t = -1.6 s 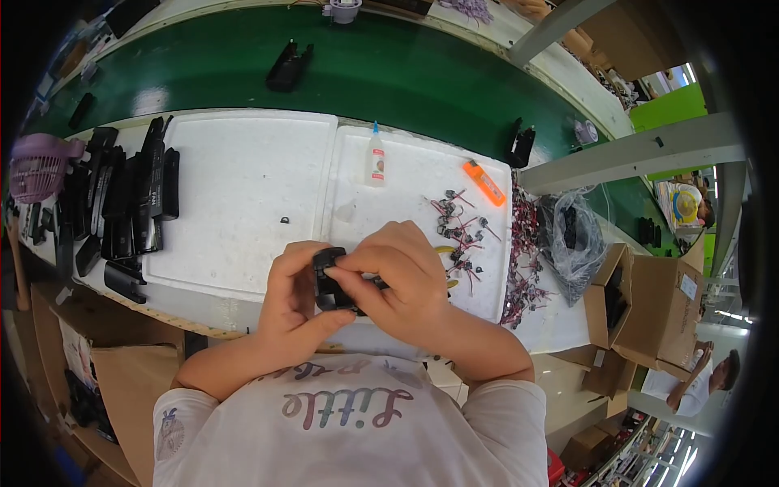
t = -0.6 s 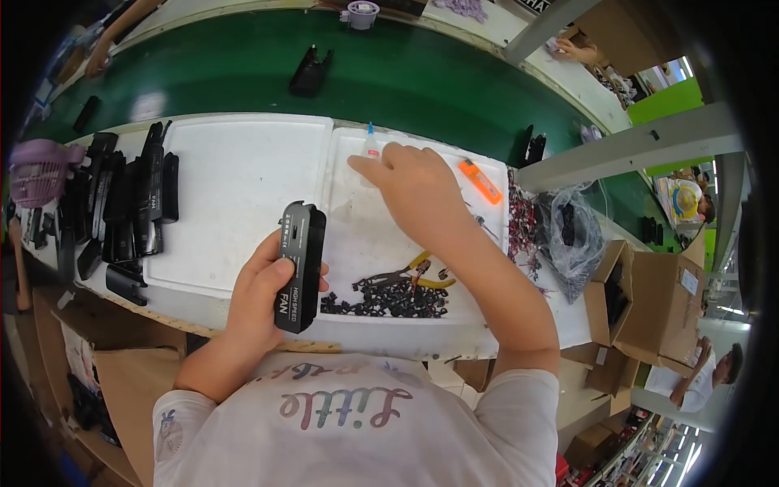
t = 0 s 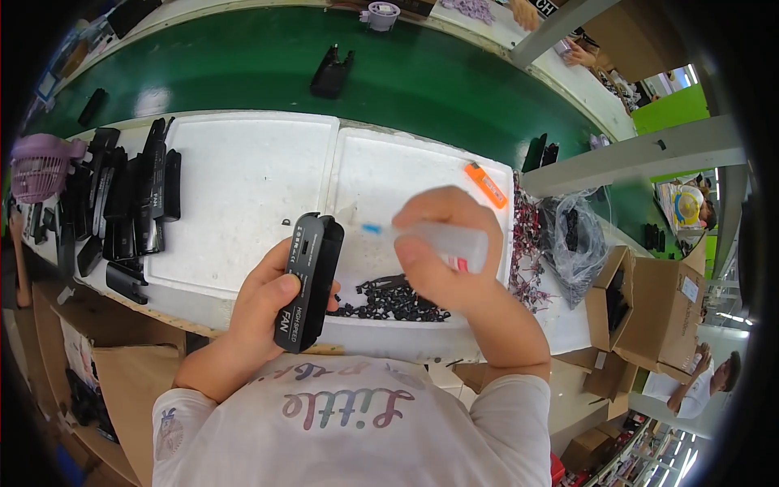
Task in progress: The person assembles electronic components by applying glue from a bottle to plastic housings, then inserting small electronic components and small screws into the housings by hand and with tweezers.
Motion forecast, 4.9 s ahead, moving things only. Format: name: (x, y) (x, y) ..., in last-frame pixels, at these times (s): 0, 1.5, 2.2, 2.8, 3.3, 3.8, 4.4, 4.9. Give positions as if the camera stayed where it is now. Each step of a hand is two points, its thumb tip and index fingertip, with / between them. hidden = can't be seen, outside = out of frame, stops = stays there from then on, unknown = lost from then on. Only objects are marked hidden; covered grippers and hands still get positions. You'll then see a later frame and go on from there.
black plastic fan housing: (309, 282) (313, 281) (319, 287) (320, 287) (326, 300) (278, 251) (296, 248) (300, 251)
glue bottle with blue tip: (441, 245) (410, 158) (422, 261) (400, 159) (400, 176) stops
left hand: (291, 274)/(323, 243) (292, 270)/(327, 246) (302, 278)/(333, 246) (301, 274)/(340, 257) (327, 280)/(354, 268) (287, 269)/(301, 225) (271, 233)/(320, 235) (287, 240)/(328, 247)
right hand: (389, 247)/(398, 214) (393, 155)/(400, 143) (369, 273)/(370, 255) (406, 167)/(397, 153) (366, 258)/(348, 239) (382, 282)/(387, 274) (395, 313)/(394, 307) (382, 274)/(392, 267)

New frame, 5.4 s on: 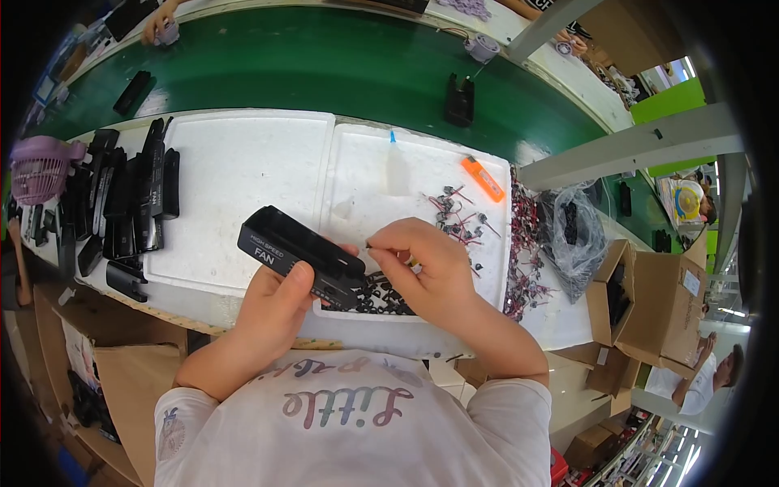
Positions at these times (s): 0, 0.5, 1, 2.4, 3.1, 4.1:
black plastic fan housing: (302, 256) (306, 268) (308, 296) (303, 247) (306, 253) (306, 257)
glue bottle with blue tip: (396, 169) (396, 169) (396, 169) (403, 176) (435, 250) (408, 281)
left hand: (301, 258)/(337, 243) (318, 286)/(340, 251) (340, 339)/(333, 253) (285, 240)/(325, 236) (288, 249)/(328, 238) (293, 260)/(332, 242)
right hand: (380, 252)/(379, 243) (372, 253)/(367, 243) (359, 292)/(361, 282) (410, 182)/(402, 163) (394, 262)/(394, 243) (352, 297)/(365, 275)

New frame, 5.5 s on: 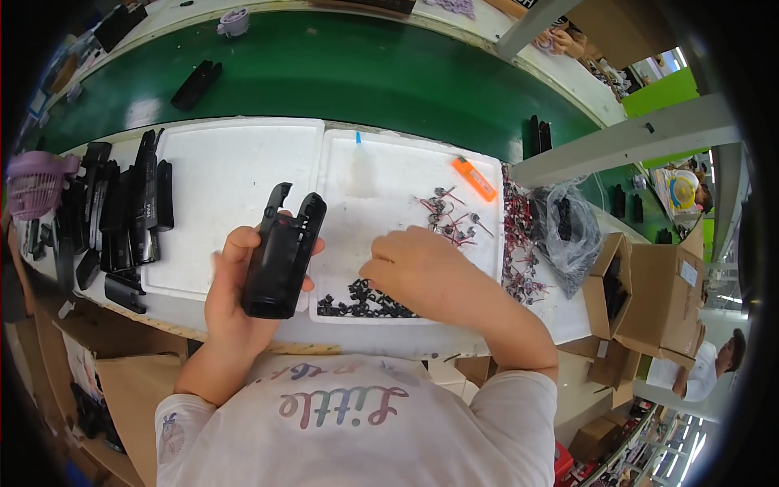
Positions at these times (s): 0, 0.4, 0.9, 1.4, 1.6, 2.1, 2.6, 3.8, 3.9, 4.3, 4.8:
black plastic fan housing: (282, 256) (295, 258) (320, 273) (321, 270) (322, 272) (328, 284) (336, 284) (325, 281) (325, 281) (325, 280) (320, 266)
small component with red wires: hidden hidden hidden (410, 250) (401, 243) (374, 255) (350, 283) (334, 250) (334, 250) (330, 249) (332, 239)
left hand: (214, 270)/(255, 220) (264, 259)/(273, 214) (302, 273)/(307, 230) (305, 270)/(311, 230) (309, 270)/(315, 234) (309, 276)/(322, 241) (334, 299)/(335, 270) (298, 265)/(314, 243) (299, 265)/(315, 243) (295, 262)/(311, 243) (286, 243)/(308, 231)
right hand: (388, 276)/(386, 273) (428, 282)/(424, 277) (428, 274)/(422, 268) (411, 255)/(422, 246) (407, 258)/(416, 252) (372, 277)/(374, 261) (357, 294)/(356, 283) (350, 263)/(352, 254) (350, 263)/(352, 254) (345, 260)/(349, 250) (348, 249)/(343, 233)

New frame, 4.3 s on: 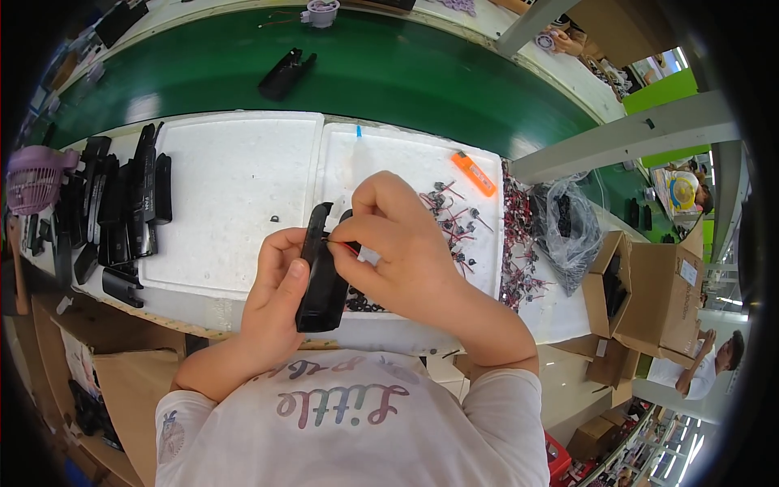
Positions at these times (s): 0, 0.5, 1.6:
black plastic fan housing: (324, 272) (319, 258) (434, 98)
left hand: (294, 252)/(310, 234) (285, 233)/(307, 222) (119, 276)/(97, 271)
right hand: (345, 252)/(349, 241) (347, 240)/(343, 224) (428, 104)/(433, 97)

